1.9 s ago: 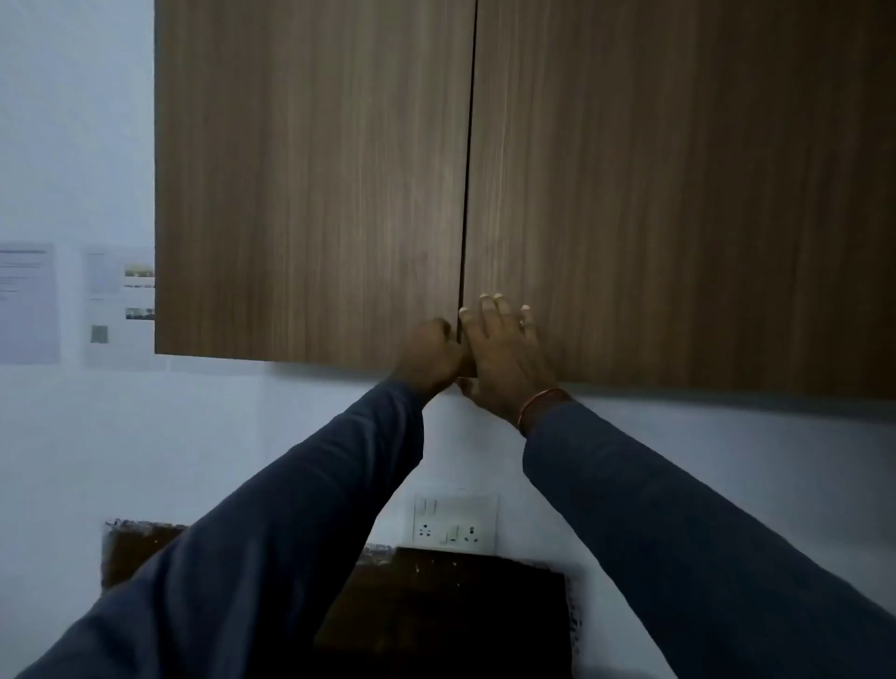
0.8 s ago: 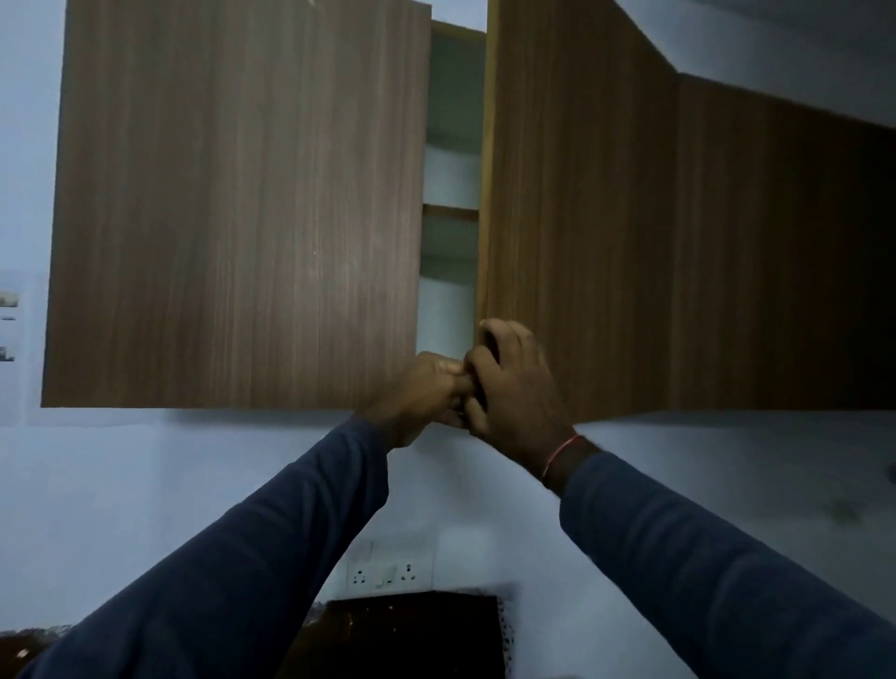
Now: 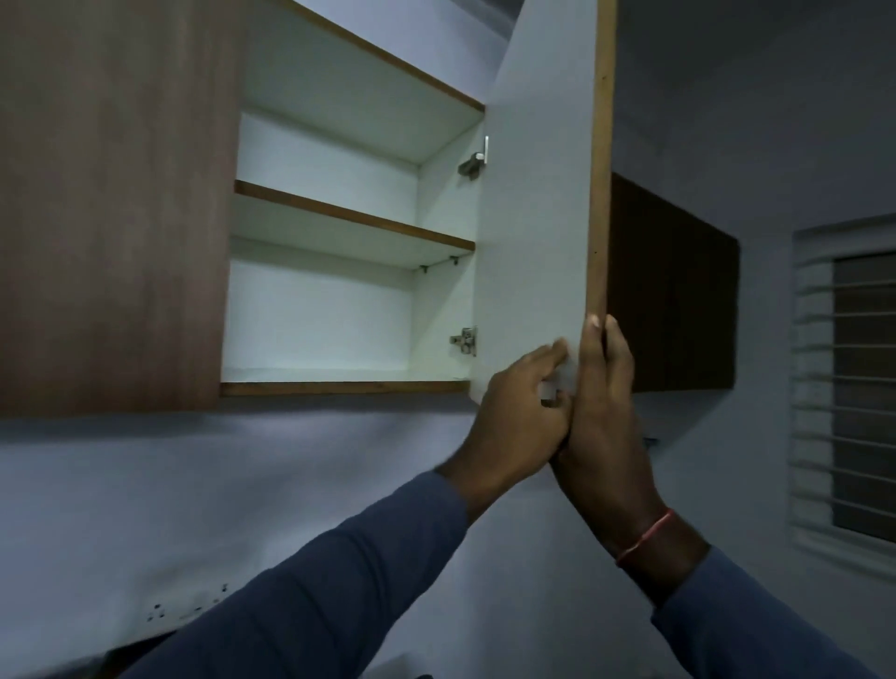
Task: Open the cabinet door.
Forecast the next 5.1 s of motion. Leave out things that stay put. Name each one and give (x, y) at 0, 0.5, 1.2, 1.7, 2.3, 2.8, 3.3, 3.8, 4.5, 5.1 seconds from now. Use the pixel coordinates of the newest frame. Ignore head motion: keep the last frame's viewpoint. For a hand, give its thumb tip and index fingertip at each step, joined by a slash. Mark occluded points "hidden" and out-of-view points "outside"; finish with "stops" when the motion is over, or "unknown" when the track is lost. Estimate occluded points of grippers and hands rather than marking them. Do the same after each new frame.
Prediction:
wooden cabinet door, right-hinged: (543, 196) (615, 226) (584, 241) (584, 241) hidden hidden hidden hidden hidden hidden
wooden cabinet door, left-hinged: (112, 203) (112, 203) (112, 203) (112, 203) (6, 131) outside hidden hidden hidden hidden
left hand: (572, 392)/(567, 336) (713, 393)/(697, 375) (608, 396)/(605, 397) (300, 339)/(307, 343) (166, 411)/(160, 329) (186, 349)/(117, 228) unknown
right hand: (533, 406)/(588, 315) (702, 385)/(747, 336) (602, 397)/(598, 375) (312, 355)/(298, 355) (191, 314)/(216, 294) (133, 256)/(135, 264) unknown

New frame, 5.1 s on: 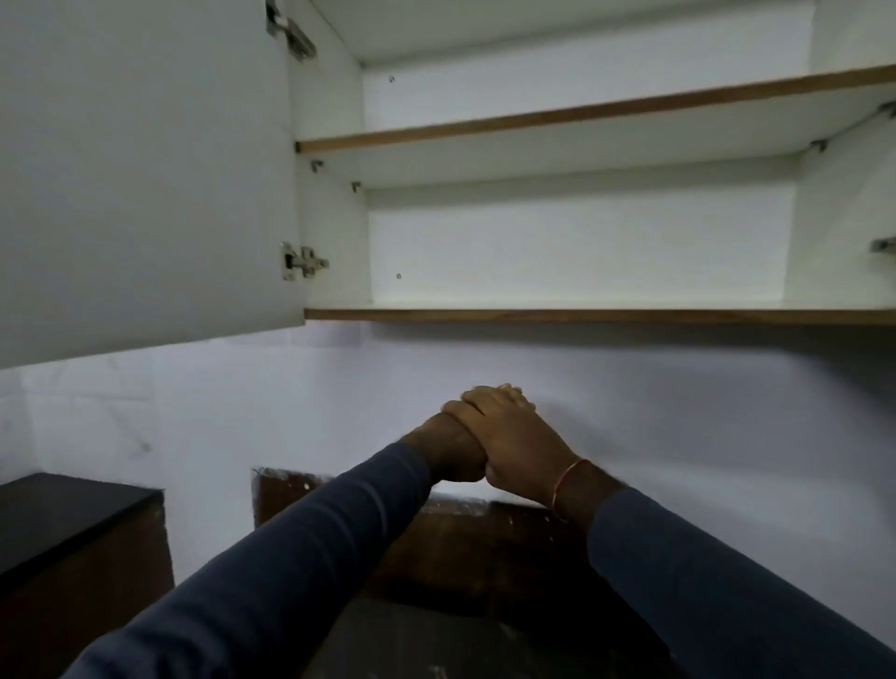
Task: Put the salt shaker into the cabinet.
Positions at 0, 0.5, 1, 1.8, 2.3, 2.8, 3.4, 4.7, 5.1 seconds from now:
clear labelled jar with grey lid and white spoon: hidden outside outside outside (406, 660) (434, 597) (444, 490) (368, 276) (365, 277)
left hand: (489, 452)/(508, 417) (515, 673)/(521, 643) outside outside outside/(409, 656) (422, 617)/(419, 585) (420, 497)/(422, 475) (374, 289)/(360, 251) (374, 302)/(379, 282)
right hand: (482, 459)/(442, 404) (514, 678)/(505, 619) outside outside (459, 639)/(482, 626) (458, 580)/(463, 571) (456, 458)/(453, 447) (374, 261)/(380, 258) (382, 263)/(383, 258)

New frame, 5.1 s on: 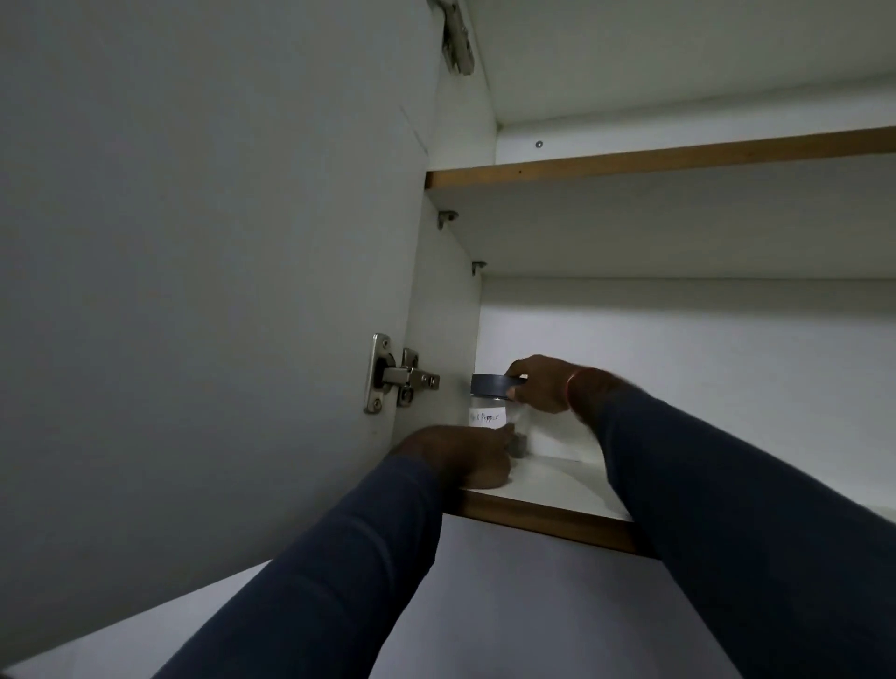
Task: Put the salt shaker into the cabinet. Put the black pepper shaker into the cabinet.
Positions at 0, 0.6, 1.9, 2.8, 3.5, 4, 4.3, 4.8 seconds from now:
left hand: (500, 459)/(502, 420) (508, 449)/(498, 434) outside unknown
right hand: (511, 387)/(507, 378) (496, 387)/(499, 383) outside unknown

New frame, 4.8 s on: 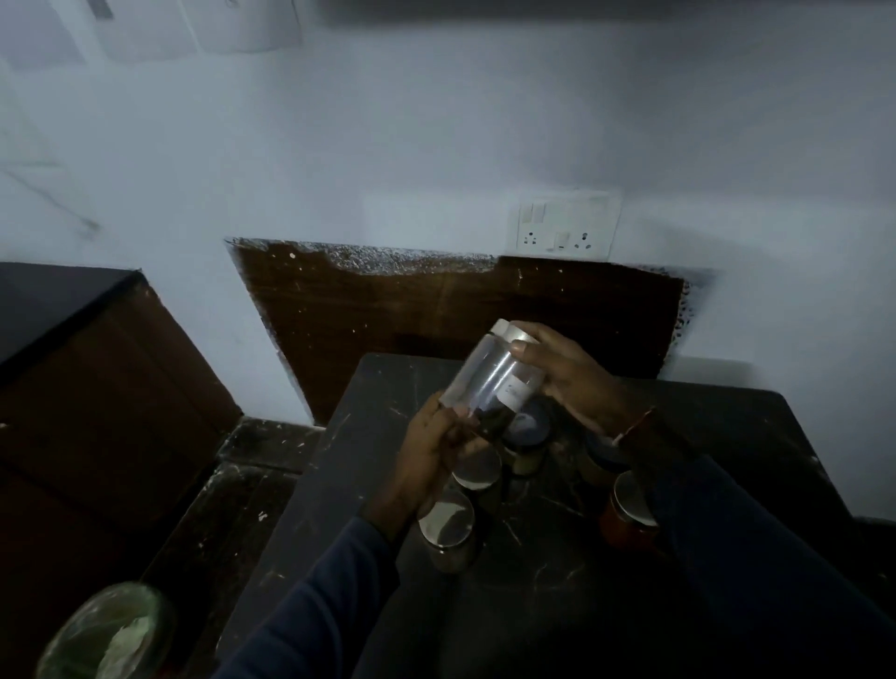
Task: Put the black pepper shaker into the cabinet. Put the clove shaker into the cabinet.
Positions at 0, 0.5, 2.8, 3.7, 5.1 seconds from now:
steel-lidded black pepper jar: (494, 381) (400, 243) outside hidden hidden
steel-lidded jar of brown spice: (448, 531) (448, 531) hidden (438, 527) (423, 507)
left hand: (464, 406)/(473, 389) (414, 291)/(416, 269) outside (421, 517)/(436, 498) (447, 540)/(406, 484)
right hand: (512, 343)/(502, 330) (426, 232)/(434, 229) outside (433, 540)/(431, 491) (455, 466)/(474, 433)

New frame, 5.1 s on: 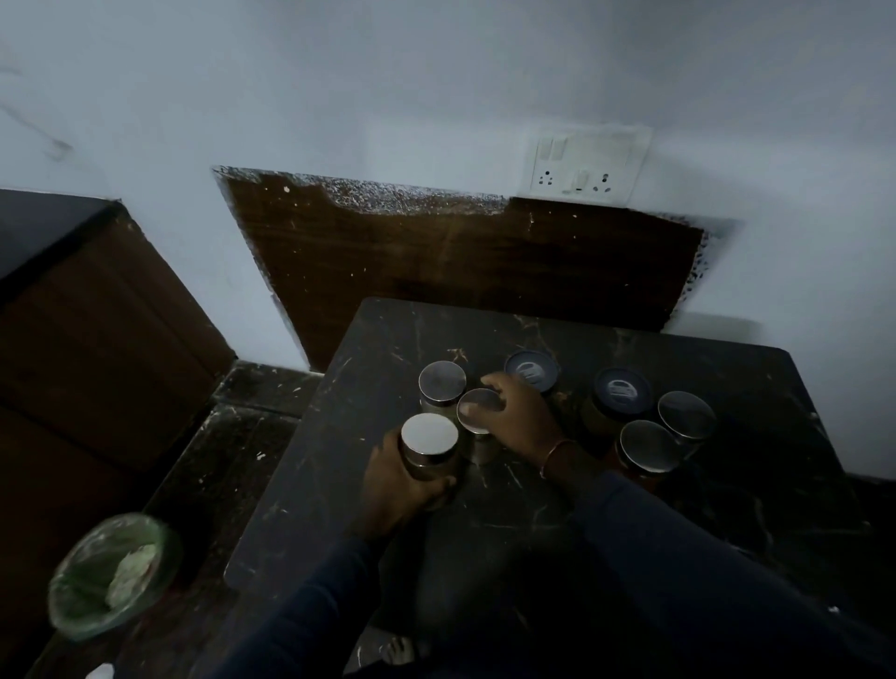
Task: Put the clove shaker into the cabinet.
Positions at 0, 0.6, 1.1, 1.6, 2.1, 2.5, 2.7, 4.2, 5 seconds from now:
steel-lidded cloves jar: (685, 421) (685, 421) (685, 421) (685, 421) (685, 421) (680, 424) (685, 418) outside outside
steel-lidded jar of tan cumin powder: (480, 421) (489, 419) (503, 412) (537, 442) (531, 458) (546, 454) (558, 450) hidden hidden
steel-lidded jar of red powder: (648, 454) (648, 454) (648, 454) (648, 454) (603, 457) (585, 460) stops
left hand: (454, 483)/(412, 429) (449, 495)/(416, 441) (410, 471)/(402, 435) (555, 478)/(524, 411) (554, 493)/(507, 426) (564, 465)/(531, 408) (572, 444)/(554, 391) outside outside
right hand: (463, 412)/(482, 381) (482, 394)/(490, 371) (493, 376)/(504, 361) (553, 399)/(558, 396) (588, 465)/(605, 437) (663, 431)/(694, 382) (665, 413)/(679, 385) outside outside

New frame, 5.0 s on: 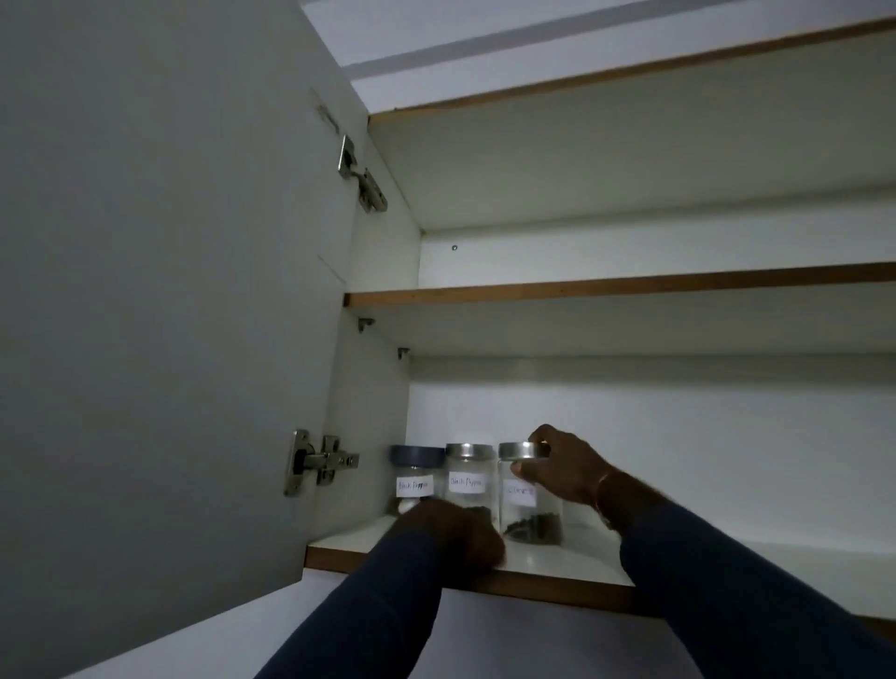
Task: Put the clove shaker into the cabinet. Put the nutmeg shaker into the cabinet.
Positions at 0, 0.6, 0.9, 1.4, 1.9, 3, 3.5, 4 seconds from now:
left hand: (491, 548)/(479, 544) (514, 534)/(498, 505) (508, 524)/(498, 531) (507, 547)/(495, 546) unknown
right hand: (515, 464)/(526, 452) (515, 465)/(526, 448) (514, 469)/(526, 447) (513, 520)/(529, 541) unknown

